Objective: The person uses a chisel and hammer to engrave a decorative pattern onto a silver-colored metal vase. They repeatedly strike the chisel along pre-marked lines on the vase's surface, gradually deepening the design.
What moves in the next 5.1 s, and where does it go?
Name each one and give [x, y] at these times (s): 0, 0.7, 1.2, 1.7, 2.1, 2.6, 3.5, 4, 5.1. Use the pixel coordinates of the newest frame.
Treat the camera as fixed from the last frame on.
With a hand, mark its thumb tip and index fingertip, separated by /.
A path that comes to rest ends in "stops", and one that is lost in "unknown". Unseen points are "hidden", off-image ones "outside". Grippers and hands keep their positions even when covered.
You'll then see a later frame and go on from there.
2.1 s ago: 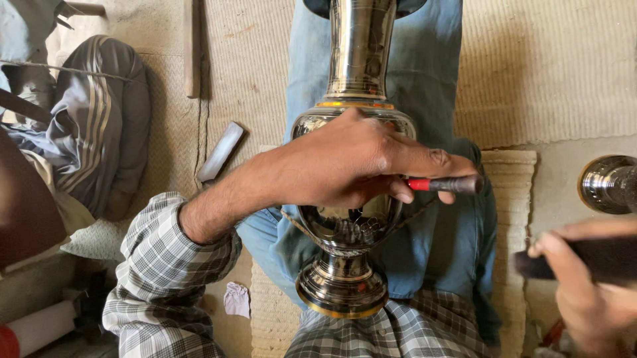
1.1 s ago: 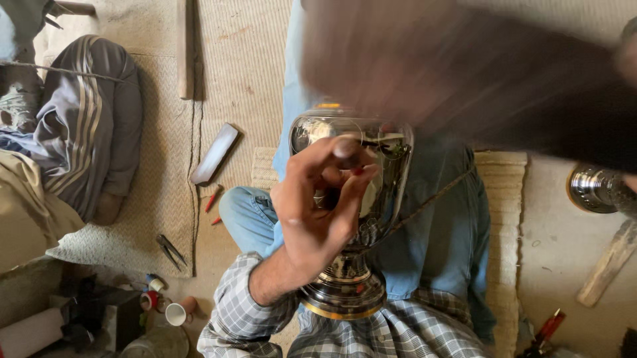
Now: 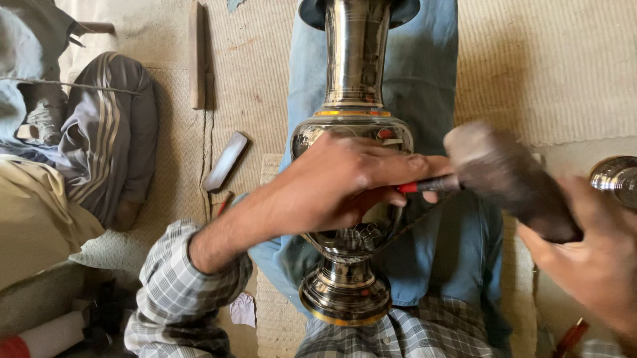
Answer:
red-banded metal chisel: [410, 187] [342, 186] [344, 193] [355, 185] [373, 180] [414, 189] [431, 174] [427, 180] [340, 156]
dark wooden mallet stick: [518, 186] [469, 98] [462, 147] [463, 141] [480, 132] [538, 177] [545, 218] [579, 240] [472, 96]
left hand: [398, 198]/[449, 161] [349, 195]/[330, 165] [349, 195]/[310, 169] [362, 185]/[341, 165] [379, 183]/[380, 147] [396, 198]/[447, 167] [411, 188]/[502, 159] [403, 183]/[492, 167] [351, 159]/[324, 123]
right hand: [524, 220]/[532, 213] [544, 171]/[500, 101] [538, 126]/[455, 115] [552, 149]/[470, 119] [557, 161]/[501, 121] [531, 225]/[543, 199] [490, 242]/[534, 232] [513, 227]/[541, 226] [501, 103]/[512, 62]

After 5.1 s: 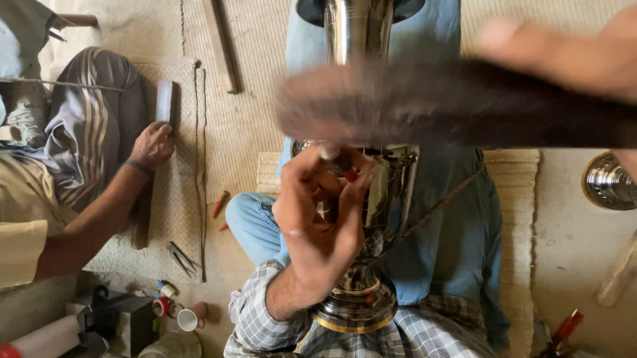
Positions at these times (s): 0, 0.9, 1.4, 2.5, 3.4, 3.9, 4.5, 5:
red-banded metal chisel: [347, 172] [372, 173] [385, 173] [427, 200] [367, 187] [400, 188] [425, 200] [434, 230]
dark wooden mallet stick: [473, 104] [454, 145] [507, 98] [501, 197] [584, 99] [500, 146] [524, 195] [554, 273]
left hand: [358, 174]/[331, 142] [364, 190]/[325, 171] [387, 176]/[390, 138] [410, 212]/[460, 181] [376, 190]/[356, 155] [403, 186]/[421, 149] [408, 208]/[461, 175] [423, 241]/[491, 237]
right hand: [501, 112]/[512, 72] [504, 125]/[513, 72] [499, 153]/[509, 95] [504, 235]/[525, 216] [537, 173]/[544, 136] [530, 186]/[539, 167] [529, 232]/[547, 235] [488, 255]/[504, 253]

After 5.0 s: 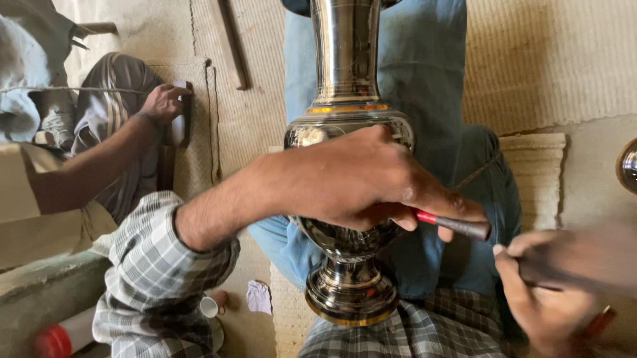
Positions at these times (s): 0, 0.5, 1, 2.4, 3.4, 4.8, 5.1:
red-banded metal chisel: [429, 217] [437, 207] [434, 215] [415, 229] [397, 184] [331, 172] [284, 184]
dark wooden mallet stick: [582, 264] [547, 239] [586, 277] [596, 316] [616, 219] [476, 92] [462, 105]
left hand: [418, 229]/[494, 223] [420, 218]/[493, 211] [411, 224]/[492, 225] [394, 235]/[457, 242] [385, 191]/[444, 168] [343, 176]/[314, 135] [338, 179]/[309, 158]
right hand: [504, 244]/[523, 241] [488, 253]/[560, 240] [504, 252]/[540, 247] [512, 261]/[556, 259] [544, 232]/[569, 238] [542, 102]/[516, 64] [538, 60]/[472, 26]

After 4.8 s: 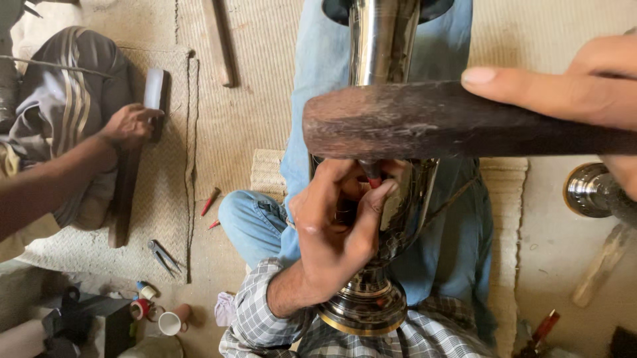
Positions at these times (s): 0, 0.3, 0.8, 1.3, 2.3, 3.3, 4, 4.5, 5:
red-banded metal chisel: [373, 179] [320, 188] [244, 199] [290, 211] [352, 258] [315, 224] [338, 237] [357, 248] [361, 256]
dark wooden mallet stick: [478, 119] [473, 129] [600, 143] [577, 249] outside [568, 65] [566, 129] outside outside
left hand: [381, 184]/[364, 142] [377, 186]/[353, 164] [266, 198]/[223, 184] [306, 224]/[276, 194] [357, 282]/[376, 242] [328, 231]/[299, 203] [333, 229]/[314, 213] [365, 265]/[373, 236] [360, 241]/[371, 248]
right hand: [533, 134]/[517, 100] [541, 98]/[493, 61] [497, 213]/[536, 180] [434, 249]/[502, 205] outside [515, 87]/[537, 79] [627, 89]/outside outside outside

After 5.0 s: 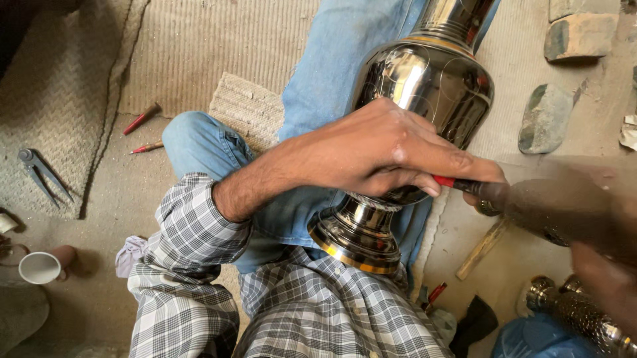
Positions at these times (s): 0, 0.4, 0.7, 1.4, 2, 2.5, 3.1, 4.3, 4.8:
red-banded metal chisel: [446, 181] [434, 166] [424, 164] [374, 160] hidden hidden [414, 160] [452, 218] [453, 220]
dark wooden mallet stick: [572, 204] [624, 207] [586, 139] [493, 130] [473, 148] [491, 145] [528, 140] [534, 287] [503, 268]
left hand: [431, 171]/[490, 165] [432, 179]/[471, 148] [425, 175]/[448, 141] [387, 166]/[382, 152] [383, 165]/[349, 127] [406, 163]/[387, 139] [426, 172]/[429, 144] [438, 217]/[497, 223] [450, 217]/[513, 236]
right hand: [581, 230]/[592, 232] [590, 228]/[589, 209] [583, 200]/[584, 181] [547, 159]/[550, 144] [536, 159]/[542, 144] [531, 135]/[539, 119] [529, 134]/[538, 118] [520, 263]/[550, 259] [513, 255]/[544, 248]

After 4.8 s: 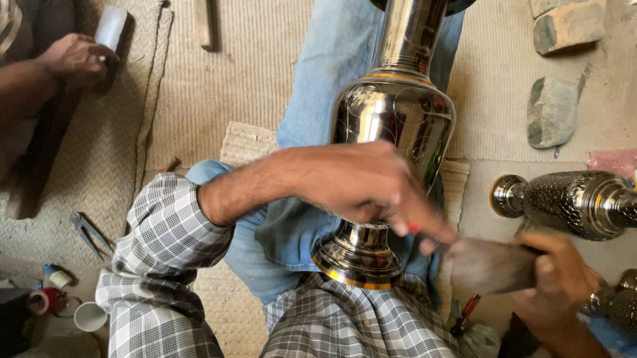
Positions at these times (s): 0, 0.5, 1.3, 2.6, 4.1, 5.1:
red-banded metal chisel: [415, 228] [429, 189] [419, 186] [348, 161] [368, 155] [410, 189]
dark wooden mallet stick: [498, 266] [574, 241] [585, 231] [441, 102] [464, 49] [519, 185]
left hand: [413, 225]/[466, 235] [421, 198]/[479, 191] [391, 175]/[464, 173] [363, 166]/[342, 138] [382, 162]/[360, 133] [409, 203]/[431, 171]
right hand: [506, 252]/[532, 242] [527, 242]/[541, 244] [535, 231]/[552, 226] [484, 110]/[445, 74] [488, 104]/[455, 74] [529, 217]/[526, 205]

